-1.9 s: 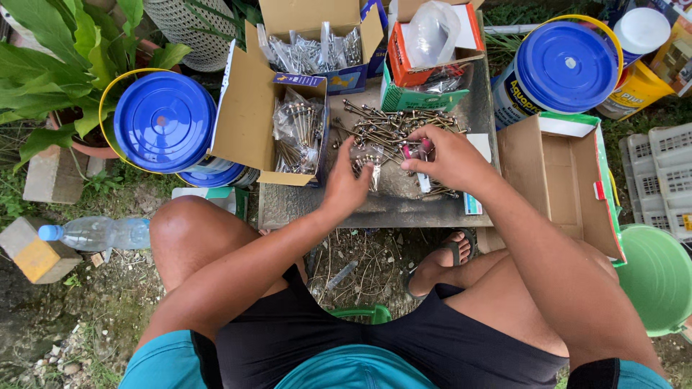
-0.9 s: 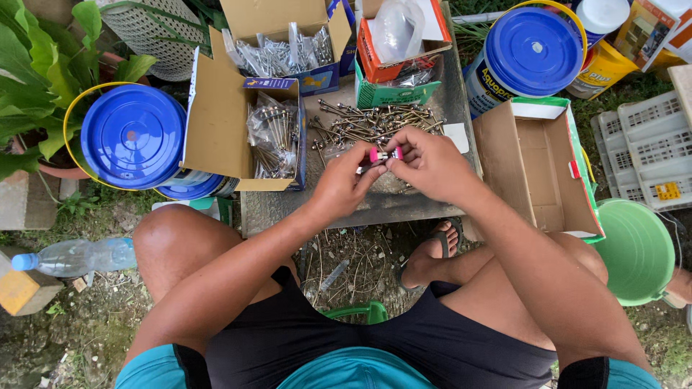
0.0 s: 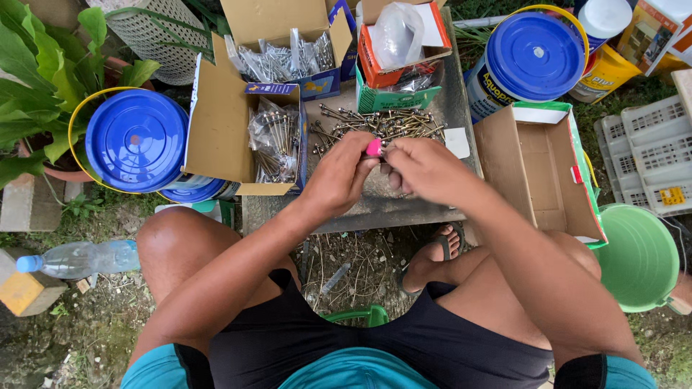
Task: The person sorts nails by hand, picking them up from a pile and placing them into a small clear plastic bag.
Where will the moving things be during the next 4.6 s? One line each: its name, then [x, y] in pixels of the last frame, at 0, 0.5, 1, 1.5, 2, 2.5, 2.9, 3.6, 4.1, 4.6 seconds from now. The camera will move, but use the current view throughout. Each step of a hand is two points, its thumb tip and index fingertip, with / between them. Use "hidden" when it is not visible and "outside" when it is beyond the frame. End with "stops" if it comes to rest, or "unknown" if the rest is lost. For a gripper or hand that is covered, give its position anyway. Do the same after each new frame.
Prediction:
small pink stapler: [378, 148] [326, 137] [365, 163] [357, 183] [345, 167] [357, 180] [355, 181] [354, 179] [337, 169] [375, 155]
left hand: [376, 160]/[378, 146] [296, 114]/[314, 108] [250, 109]/[305, 156] [368, 164]/[386, 175] [343, 147]/[365, 144] [354, 163]/[379, 162] [350, 160]/[377, 164] [344, 157]/[378, 156] [320, 128]/[344, 129] [352, 153]/[389, 154]
right hand: [390, 154]/[383, 172] [378, 152]/[367, 175] [432, 150]/[410, 168] [401, 128]/[386, 149] [381, 143]/[382, 150] [364, 160]/[366, 150] [375, 156]/[383, 143] [367, 169]/[360, 147] [363, 242]/[359, 164] [377, 165]/[369, 140]

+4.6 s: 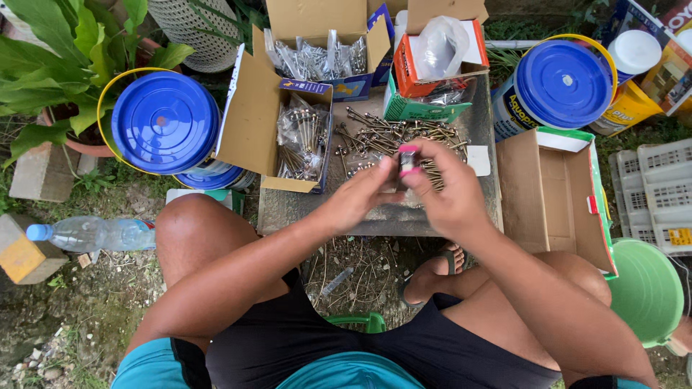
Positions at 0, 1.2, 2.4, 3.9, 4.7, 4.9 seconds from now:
small pink stapler: [408, 164] [406, 149] [386, 151] [440, 138] [442, 141] [431, 150]
small clear bag filled with nails: [369, 183] [369, 183] [363, 147] [377, 174] [379, 185] [376, 185]
left hand: [385, 160]/[418, 164] [399, 262]/[397, 248] [367, 139]/[370, 120] [354, 140]/[366, 127] [361, 149]/[377, 145] [357, 153]/[375, 149]
right hand: [413, 174]/[406, 148] [415, 144]/[397, 135] [389, 158]/[384, 145] [405, 135]/[404, 127] [406, 144]/[400, 139] [398, 158]/[397, 151]

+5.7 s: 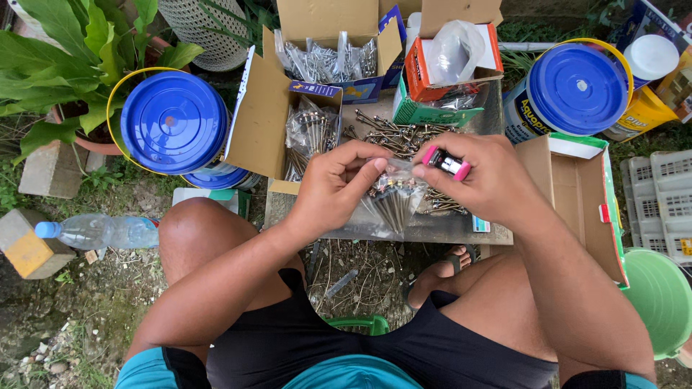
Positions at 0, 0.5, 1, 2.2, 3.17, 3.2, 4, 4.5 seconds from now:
small pink stapler: [447, 164] [454, 171] [444, 197] [424, 168] [414, 166] [414, 166] [408, 195] [404, 184]
small clear bag filled with nails: [391, 198] [391, 199] [383, 204] [379, 187] [366, 188] [365, 188] [371, 179] [364, 173]
left hand: [382, 158]/[392, 152] [377, 163]/[392, 156] [364, 162]/[380, 156] [386, 167]/[390, 144] [376, 157]/[381, 155] [375, 158]/[382, 156] [389, 171]/[391, 171] [378, 156]/[387, 160]
right hand: [420, 165]/[414, 163] [426, 175]/[419, 167] [420, 188]/[410, 175] [404, 179]/[406, 173] [401, 182]/[398, 165] [402, 180]/[399, 163] [392, 212]/[395, 190] [387, 191]/[386, 182]

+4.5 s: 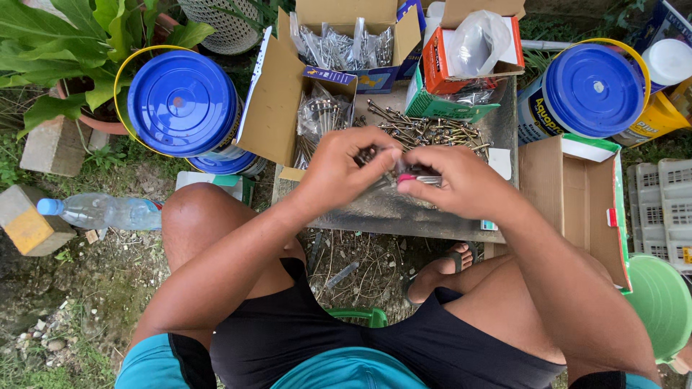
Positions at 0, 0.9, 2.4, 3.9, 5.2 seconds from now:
small pink stapler: [417, 177] [429, 163] [427, 152] [425, 190] [424, 154]
small clear bag filled with nails: [378, 164] [384, 182] [390, 185] [391, 191] [382, 170]
left hand: [395, 147]/[405, 151] [393, 145]/[396, 145] [390, 148]/[399, 146] [407, 167]/[406, 172] [380, 135]/[386, 133]
right hand: [401, 183]/[399, 175] [410, 170]/[414, 170] [403, 160]/[405, 156] [411, 199]/[413, 178] [412, 168]/[410, 159]

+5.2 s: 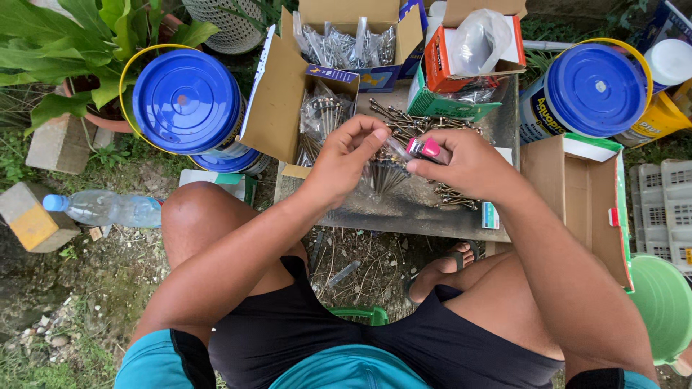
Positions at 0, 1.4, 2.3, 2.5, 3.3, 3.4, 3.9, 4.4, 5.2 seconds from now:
small pink stapler: [426, 150] [411, 128] [411, 151] [401, 165] [384, 180] [385, 181] [401, 180] stops
small clear bag filled with nails: [384, 168] [380, 145] [328, 116] [329, 115] [332, 104] stops
left hand: [382, 133]/[388, 131] [392, 170]/[369, 130] [320, 125]/[311, 107] [315, 122]/[306, 105] [379, 116]/[383, 105] [383, 117]/[387, 108] [387, 105]/[388, 109] [392, 104]/[394, 107] [395, 108]/[395, 114]
right hand: [413, 165]/[411, 156] [404, 148]/[409, 149] [406, 173]/[410, 146] [387, 183]/[400, 163] [385, 191]/[390, 171] [383, 192]/[389, 170] [472, 56]/[470, 59] [469, 63]/[468, 67] [476, 59]/[477, 45]

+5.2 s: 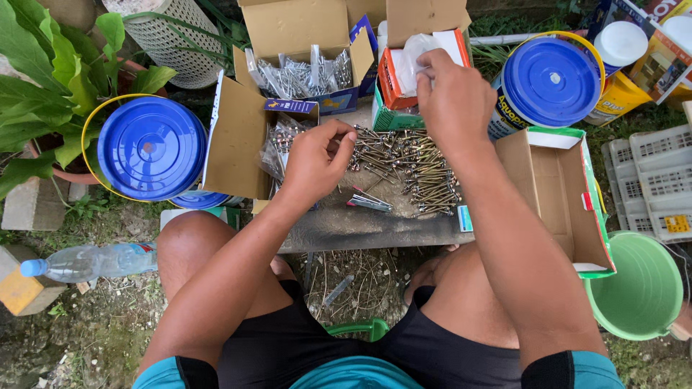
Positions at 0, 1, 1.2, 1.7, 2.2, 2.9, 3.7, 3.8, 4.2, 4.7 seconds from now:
empty clear plastic bag: [421, 67] [365, 133] [364, 148] [366, 143] [359, 149] [373, 164] [380, 179] [383, 180] [379, 176] [372, 169]
long metal nail: hidden hidden hidden hidden hidden hidden [390, 149] [386, 158] [383, 168] [380, 179]
left hand: [352, 136]/[353, 140] [352, 127]/[358, 126] [364, 138]/[358, 141] [361, 133]/[362, 131] [353, 132]/[359, 134] [367, 146]/[371, 150] [378, 166]/[379, 168] [380, 171]/[380, 172] [380, 169]/[380, 164] [376, 157]/[379, 157]
right hand: [424, 77]/[422, 64] [377, 169]/[377, 163] [391, 160]/[390, 156] [386, 167]/[390, 166] [407, 158]/[408, 147] [403, 148]/[407, 139] [407, 145]/[404, 140] [403, 152]/[398, 148] [401, 159]/[400, 150] [392, 171]/[399, 163]

